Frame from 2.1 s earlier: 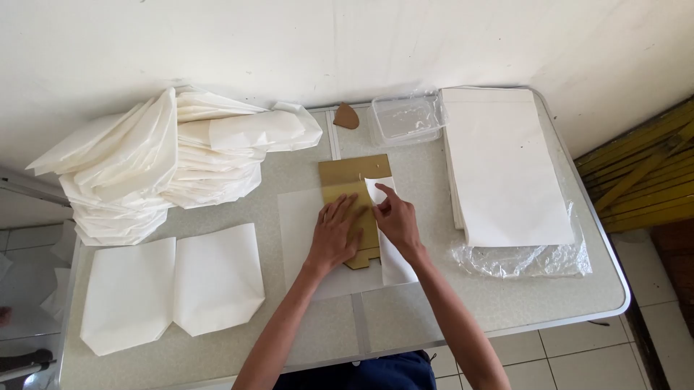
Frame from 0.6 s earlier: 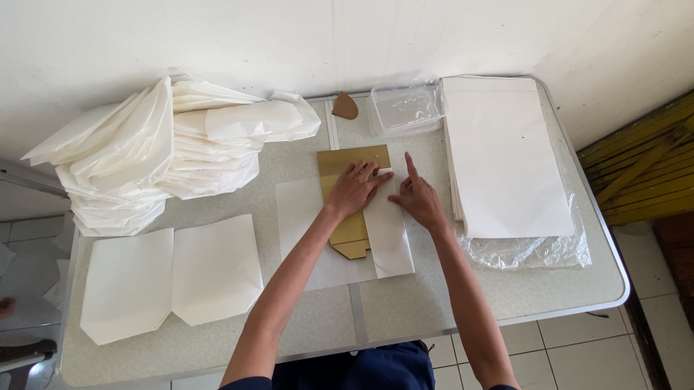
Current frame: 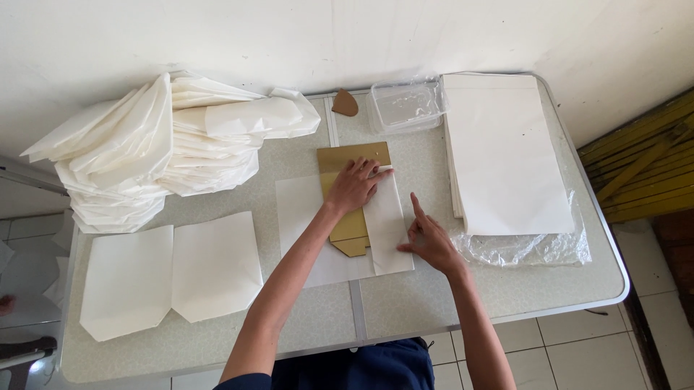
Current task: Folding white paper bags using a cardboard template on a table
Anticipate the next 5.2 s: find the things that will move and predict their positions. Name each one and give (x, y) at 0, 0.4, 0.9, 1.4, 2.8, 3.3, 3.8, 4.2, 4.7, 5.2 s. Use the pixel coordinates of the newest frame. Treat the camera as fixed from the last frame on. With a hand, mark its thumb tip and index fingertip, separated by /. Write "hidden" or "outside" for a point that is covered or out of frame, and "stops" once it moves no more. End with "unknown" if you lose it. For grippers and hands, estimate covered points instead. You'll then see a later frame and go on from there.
white paper sheet: (345, 227) (344, 227) (346, 226) (347, 226) (368, 221) stops
left hand: (375, 184)/(389, 173) (374, 185)/(390, 173) (372, 183)/(387, 169) (291, 203)/(272, 188) (357, 201)/(347, 171) (359, 211)/(357, 190) (366, 217)/(359, 186) (368, 218)/(358, 185) stops
right hand: (398, 251)/(411, 195) (401, 272)/(409, 211) (383, 207)/(378, 195) (389, 206)/(376, 189) (389, 207)/(376, 190) (389, 208)/(375, 190) (388, 207)/(375, 190) (388, 210)/(379, 188) (389, 206)/(381, 184) (370, 203)/(365, 182)

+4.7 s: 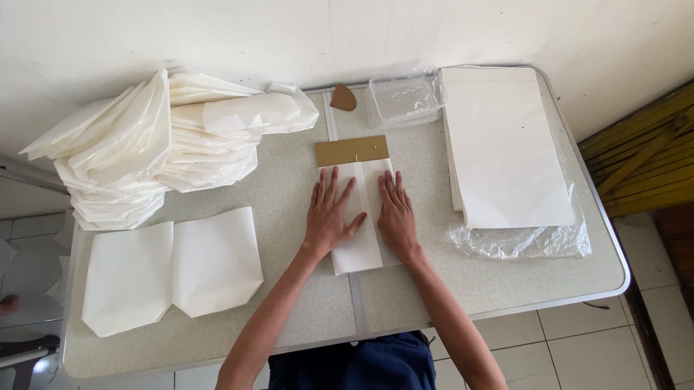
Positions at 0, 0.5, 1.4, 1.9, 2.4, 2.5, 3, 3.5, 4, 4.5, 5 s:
left hand: (367, 215)/(356, 180) (367, 217)/(355, 180) (358, 259)/(353, 228) (364, 280)/(353, 235) (363, 270)/(354, 238) (362, 273)/(354, 238) (355, 249)/(353, 236) (367, 273)/(353, 237) (347, 247)/(353, 233) (347, 238)/(352, 221) (356, 227)/(352, 220)
right hand: (386, 200)/(379, 178) (367, 197)/(362, 177) (355, 195)/(343, 176) (377, 220)/(372, 199) (386, 272)/(376, 237) (386, 274)/(376, 238) (388, 265)/(375, 238) (386, 267)/(377, 232) (397, 260)/(372, 226) (382, 231)/(381, 197) (377, 223)/(378, 200)

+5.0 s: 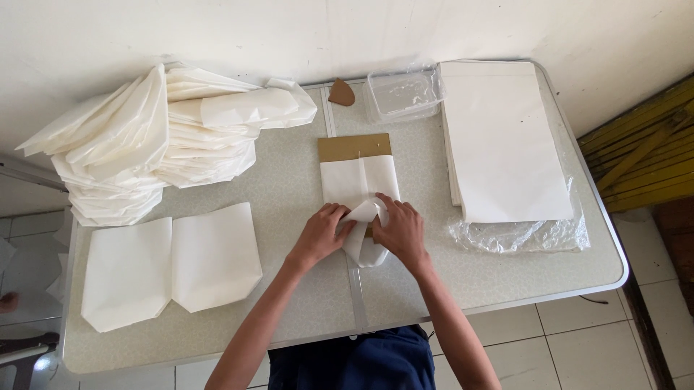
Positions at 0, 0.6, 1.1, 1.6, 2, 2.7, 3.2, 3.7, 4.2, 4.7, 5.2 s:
left hand: (356, 222)/(352, 215) (354, 215)/(349, 216) (358, 209)/(350, 210) (354, 208)/(344, 203) (356, 208)/(339, 196) (361, 216)/(377, 210) (374, 197)/(370, 191) (366, 191)/(368, 191) (348, 202)/(358, 187) (353, 211)/(365, 186) (359, 212)/(352, 204)
right hand: (377, 218)/(378, 196) (382, 221)/(383, 205) (377, 211)/(383, 206) (375, 211)/(383, 209) (373, 209)/(386, 205) (380, 215)/(390, 199) (384, 219)/(389, 203) (385, 220)/(388, 202) (382, 208)/(386, 210) (378, 204)/(379, 206) (379, 206)/(377, 197)

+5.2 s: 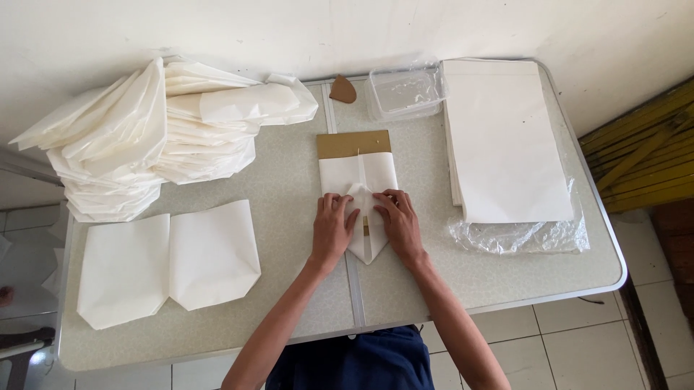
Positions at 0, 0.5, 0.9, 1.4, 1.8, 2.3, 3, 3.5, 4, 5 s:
white paper sheet: (362, 206) (361, 205) (360, 200) (359, 195) (360, 195) (360, 196) (360, 195) (360, 192) stops
left hand: (358, 210)/(350, 202) (339, 221)/(352, 206) (343, 218)/(355, 187) (356, 217)/(350, 210) (359, 235)/(355, 213) (366, 261)/(362, 220) (371, 251)/(364, 244) (363, 236)/(364, 233) (371, 228)/(353, 210) (355, 225)/(350, 225)
right hand: (378, 204)/(376, 196) (370, 207)/(371, 193) (366, 198)/(362, 182) (368, 201)/(376, 191) (377, 230)/(372, 207) (373, 252)/(371, 205) (372, 252)/(373, 211) (374, 236)/(375, 225) (370, 231)/(376, 219) (377, 228)/(378, 228)

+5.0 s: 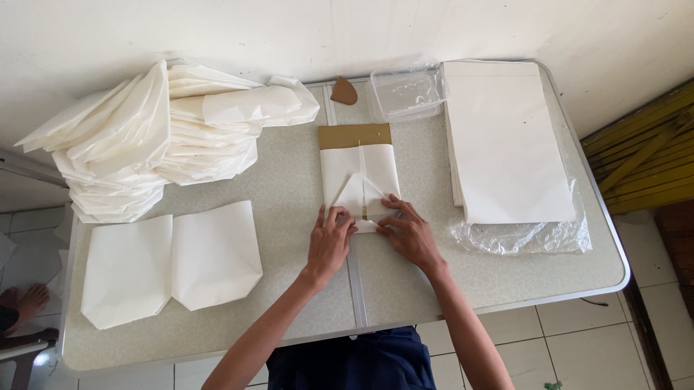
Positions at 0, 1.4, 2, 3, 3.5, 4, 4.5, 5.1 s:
left hand: (357, 226)/(352, 227) (359, 220)/(349, 169) (361, 184)/(360, 172) (362, 221)/(368, 214) (367, 224)/(369, 219) (362, 215)/(357, 202) (361, 211)/(359, 203) (358, 219)/(359, 210)
right hand: (379, 229)/(379, 230) (367, 230)/(361, 217) (371, 217)/(364, 215) (373, 211)/(379, 209) (377, 217)/(375, 200) (373, 214)/(381, 200) (375, 216)/(373, 208) (376, 210)/(368, 208)

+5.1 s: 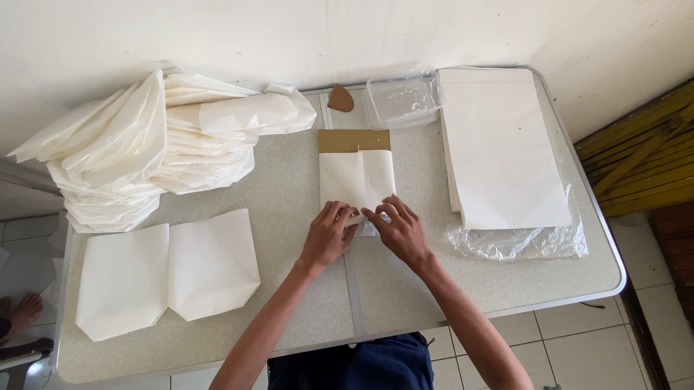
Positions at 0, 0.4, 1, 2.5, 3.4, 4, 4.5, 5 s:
left hand: (356, 224)/(357, 215) (349, 221)/(355, 216) (349, 227)/(354, 222) (360, 180)/(357, 156) (350, 171)/(340, 149) (355, 198)/(341, 171) (352, 200)/(337, 175) (336, 201)/(320, 176)
right hand: (374, 215)/(365, 213) (379, 221)/(360, 216) (377, 225)/(362, 221) (367, 235)/(361, 223) (364, 255)/(349, 228) (366, 253)/(352, 231) (384, 215)/(394, 202) (377, 226)/(395, 199)

